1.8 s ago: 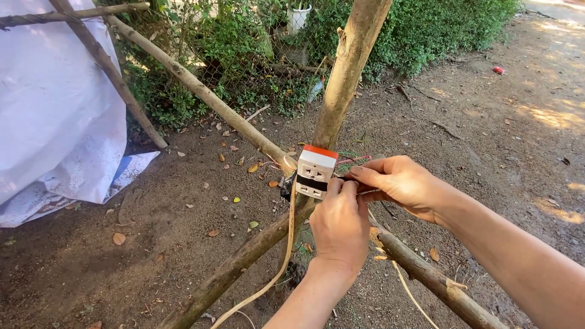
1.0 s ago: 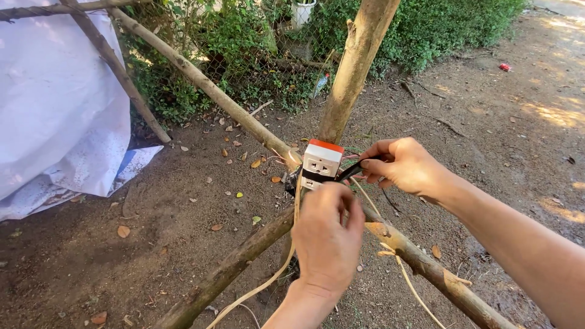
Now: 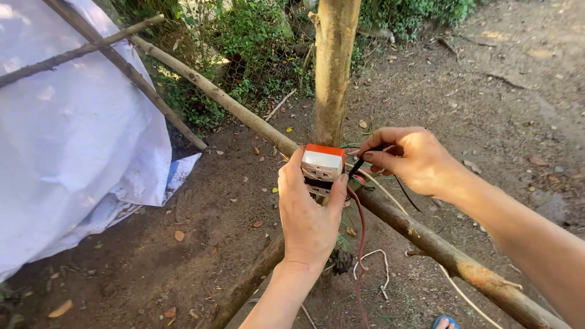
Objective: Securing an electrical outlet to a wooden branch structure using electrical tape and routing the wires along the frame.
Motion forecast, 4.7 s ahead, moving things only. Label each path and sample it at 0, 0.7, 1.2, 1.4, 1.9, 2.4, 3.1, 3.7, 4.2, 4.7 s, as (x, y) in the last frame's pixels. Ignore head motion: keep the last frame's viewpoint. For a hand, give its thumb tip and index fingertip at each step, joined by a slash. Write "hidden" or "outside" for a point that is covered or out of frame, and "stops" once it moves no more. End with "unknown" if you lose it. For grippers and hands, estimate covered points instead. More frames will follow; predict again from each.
black electrical tape: (357, 165) (360, 170) (354, 199) (353, 198) (363, 181) (356, 166) (347, 160) (358, 166) (347, 161) (348, 164)
left hand: (342, 178)/(300, 148) (335, 172)/(309, 145) (334, 172)/(308, 143) (335, 171)/(308, 144) (336, 172)/(311, 145) (338, 170)/(307, 145) (344, 177)/(311, 143) stops
right hand: (366, 156)/(363, 152) (374, 163)/(369, 169) (372, 205)/(369, 215) (379, 206)/(372, 214) (388, 177)/(383, 185) (372, 152)/(365, 154) (349, 147)/(348, 150) (369, 158)/(364, 162) (353, 150)/(347, 147) (346, 148)/(344, 148)

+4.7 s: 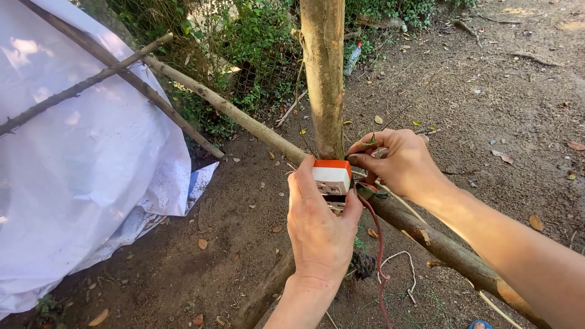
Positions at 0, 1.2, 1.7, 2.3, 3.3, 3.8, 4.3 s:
black electrical tape: (352, 177) (335, 199) (352, 180) (351, 179) (352, 179) (352, 179) (351, 184)
left hand: (349, 193)/(314, 158) (350, 192)/(314, 159) (351, 193)/(315, 158) (352, 191)/(314, 157) (350, 190)/(307, 156) (350, 187)/(305, 155) (351, 189)/(291, 154)
right hand: (350, 159)/(348, 159) (406, 128)/(406, 113) (360, 174)/(347, 152) (361, 175)/(340, 152) (372, 178)/(341, 152) (358, 174)/(339, 158) (359, 173)/(340, 152)

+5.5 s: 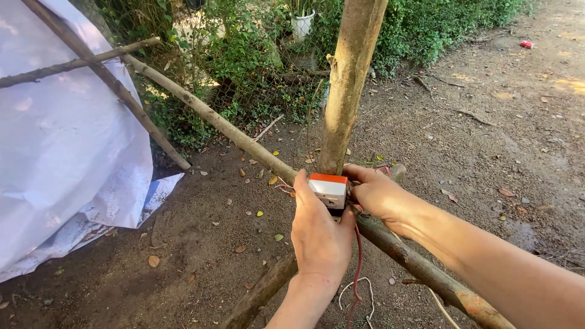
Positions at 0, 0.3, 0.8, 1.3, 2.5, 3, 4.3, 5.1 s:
black electrical tape: (346, 201) (346, 201) (346, 201) (343, 206) (330, 210) stops
left hand: (347, 210)/(301, 171) (342, 207)/(316, 183) (342, 209)/(310, 176) (343, 215)/(303, 183) (347, 220)/(316, 207) (355, 213)/(299, 189) (349, 211)/(298, 186) (357, 203)/(309, 180)
right hand: (354, 198)/(324, 174) (357, 198)/(330, 171) (361, 207)/(329, 170) (361, 203)/(335, 166) (446, 242)/(443, 207) (445, 245)/(425, 223) (413, 260)/(401, 246) (433, 225)/(415, 225)

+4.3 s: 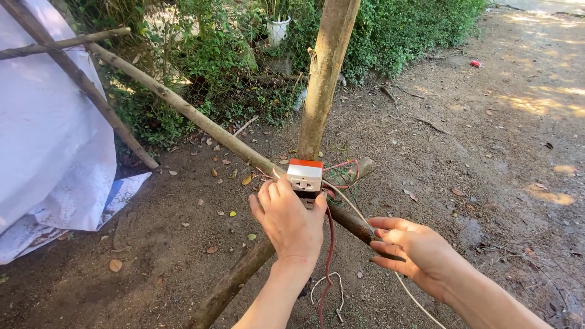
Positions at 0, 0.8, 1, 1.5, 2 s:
cream power cord: (391, 262) (393, 263) (393, 262) (388, 255) (385, 249)
left hand: (324, 195)/(277, 172) (331, 186)/(287, 166) (325, 181)/(292, 164) (327, 192)/(283, 171) (324, 192)/(290, 177)
right hand: (379, 233)/(368, 223) (395, 200)/(380, 204) (393, 199)/(376, 206) (389, 218)/(397, 207) (384, 237)/(389, 216)

